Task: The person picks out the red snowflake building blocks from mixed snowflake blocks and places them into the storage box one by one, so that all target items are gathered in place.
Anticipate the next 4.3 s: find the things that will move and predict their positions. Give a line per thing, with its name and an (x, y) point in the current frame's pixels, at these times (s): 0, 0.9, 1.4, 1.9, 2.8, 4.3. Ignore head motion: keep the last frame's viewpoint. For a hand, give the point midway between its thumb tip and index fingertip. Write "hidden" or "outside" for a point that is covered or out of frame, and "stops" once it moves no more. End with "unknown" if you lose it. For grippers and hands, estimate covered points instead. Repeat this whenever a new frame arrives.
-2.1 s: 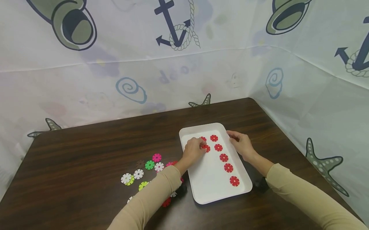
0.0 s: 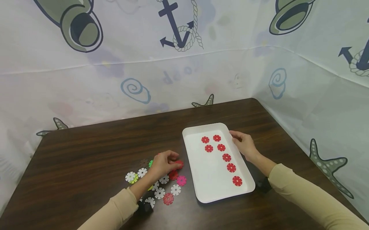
red snowflake block: (179, 164) (180, 163) (181, 163) (180, 162) (191, 150) (215, 158)
left hand: (175, 161) (176, 163) (176, 163) (176, 161) (187, 148) (211, 156)

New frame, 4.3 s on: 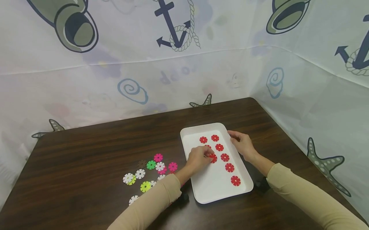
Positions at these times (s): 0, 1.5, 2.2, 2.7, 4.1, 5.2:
left hand: (209, 156) (209, 152) (191, 158) (181, 165) (168, 175) (170, 174)

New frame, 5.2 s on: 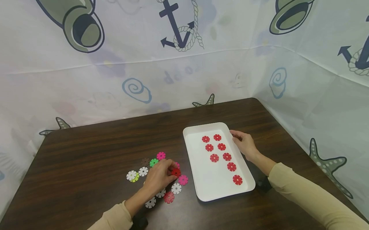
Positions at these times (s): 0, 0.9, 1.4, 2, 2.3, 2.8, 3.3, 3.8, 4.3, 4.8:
red snowflake block: (176, 172) (179, 168) (198, 163) (217, 167) (220, 168) stops
left hand: (172, 173) (176, 167) (194, 163) (214, 166) (217, 167) (216, 167) (214, 167) (214, 167) (214, 167) (216, 164)

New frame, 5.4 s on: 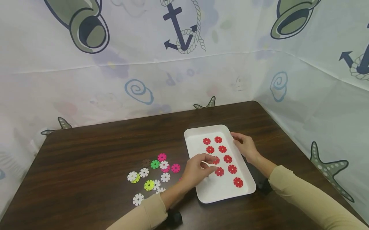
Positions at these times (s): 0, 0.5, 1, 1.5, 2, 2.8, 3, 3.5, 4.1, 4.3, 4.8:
red snowflake block: (170, 199) (170, 199) (170, 199) (170, 199) (170, 199) (170, 199) (170, 198) (171, 199) (171, 196) (173, 192) (187, 181)
left hand: (211, 164) (194, 168) (182, 178) (168, 190) (167, 195) (167, 198) (167, 198) (166, 198) (168, 196) (169, 192) (184, 180)

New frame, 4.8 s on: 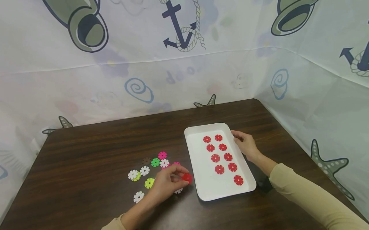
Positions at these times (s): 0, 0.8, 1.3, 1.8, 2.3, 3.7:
red snowflake block: (187, 179) (220, 175) (224, 179) (225, 180) stops
left hand: (184, 178) (215, 175) (221, 178) (221, 179) stops

